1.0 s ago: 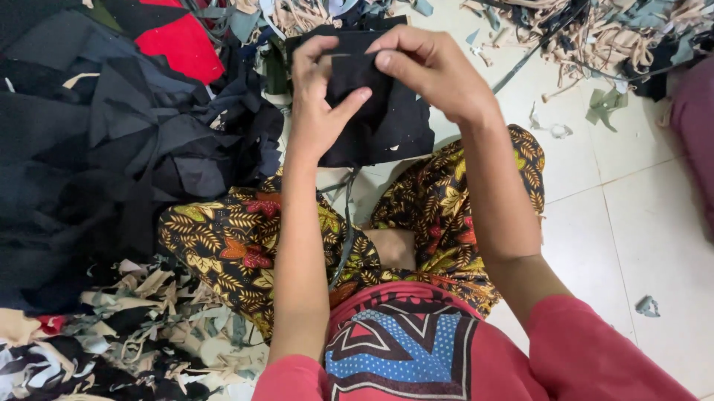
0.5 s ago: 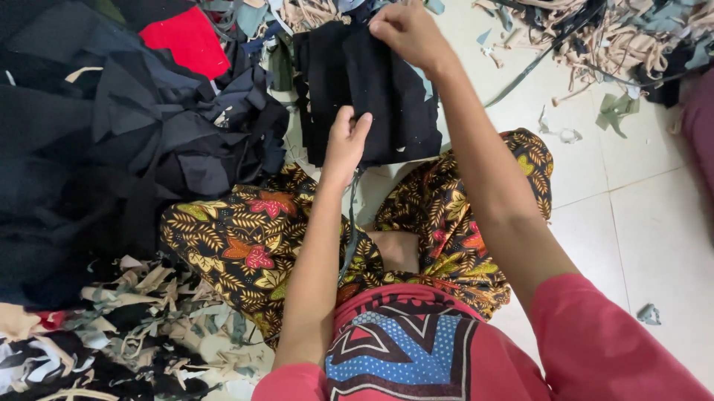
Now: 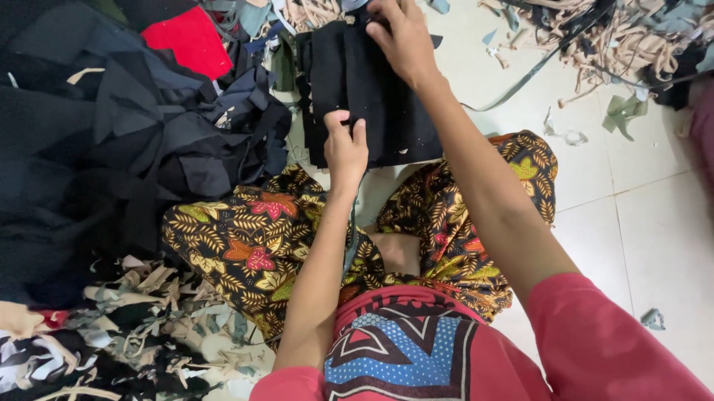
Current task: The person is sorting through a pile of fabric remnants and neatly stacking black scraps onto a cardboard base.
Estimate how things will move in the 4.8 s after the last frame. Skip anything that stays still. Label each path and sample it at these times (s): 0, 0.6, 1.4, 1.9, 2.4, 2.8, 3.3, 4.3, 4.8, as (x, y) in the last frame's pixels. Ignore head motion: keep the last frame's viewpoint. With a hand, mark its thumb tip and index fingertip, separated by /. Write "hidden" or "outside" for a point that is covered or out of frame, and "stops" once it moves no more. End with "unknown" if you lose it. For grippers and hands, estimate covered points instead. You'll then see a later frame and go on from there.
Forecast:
black fabric strip: (364, 76) (363, 90) (363, 90) (363, 90) (363, 90) (363, 90) hidden hidden hidden
left hand: (357, 122)/(347, 119) (340, 109)/(330, 96) (316, 96)/(304, 90) (362, 103)/(348, 69) (362, 108)/(353, 74) (363, 108)/(355, 74) (349, 95)/(337, 72) (324, 89)/(321, 76) (327, 90)/(324, 77)
right hand: (373, 27)/(372, 8) (345, 99)/(348, 57) (351, 112)/(356, 67) (362, 97)/(366, 60) (364, 98)/(364, 65) (366, 97)/(365, 63) (361, 90)/(362, 61) (346, 71)/(341, 55) (345, 65)/(340, 49)

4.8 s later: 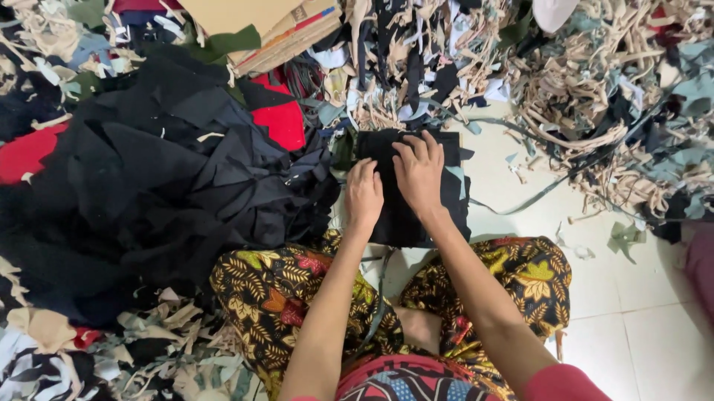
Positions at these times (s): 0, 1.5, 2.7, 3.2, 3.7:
stack of brown cardboard sheets: (262, 22) (262, 22) outside outside outside
left hand: (377, 173)/(377, 162) (377, 176)/(377, 165) (240, 50)/(245, 77) (243, 46)/(246, 78) (285, 70)/(284, 77)
right hand: (397, 157)/(396, 145) (398, 159)/(399, 145) (327, 17)/(337, 6) (304, 6)/(336, 12) (352, 40)/(369, 32)

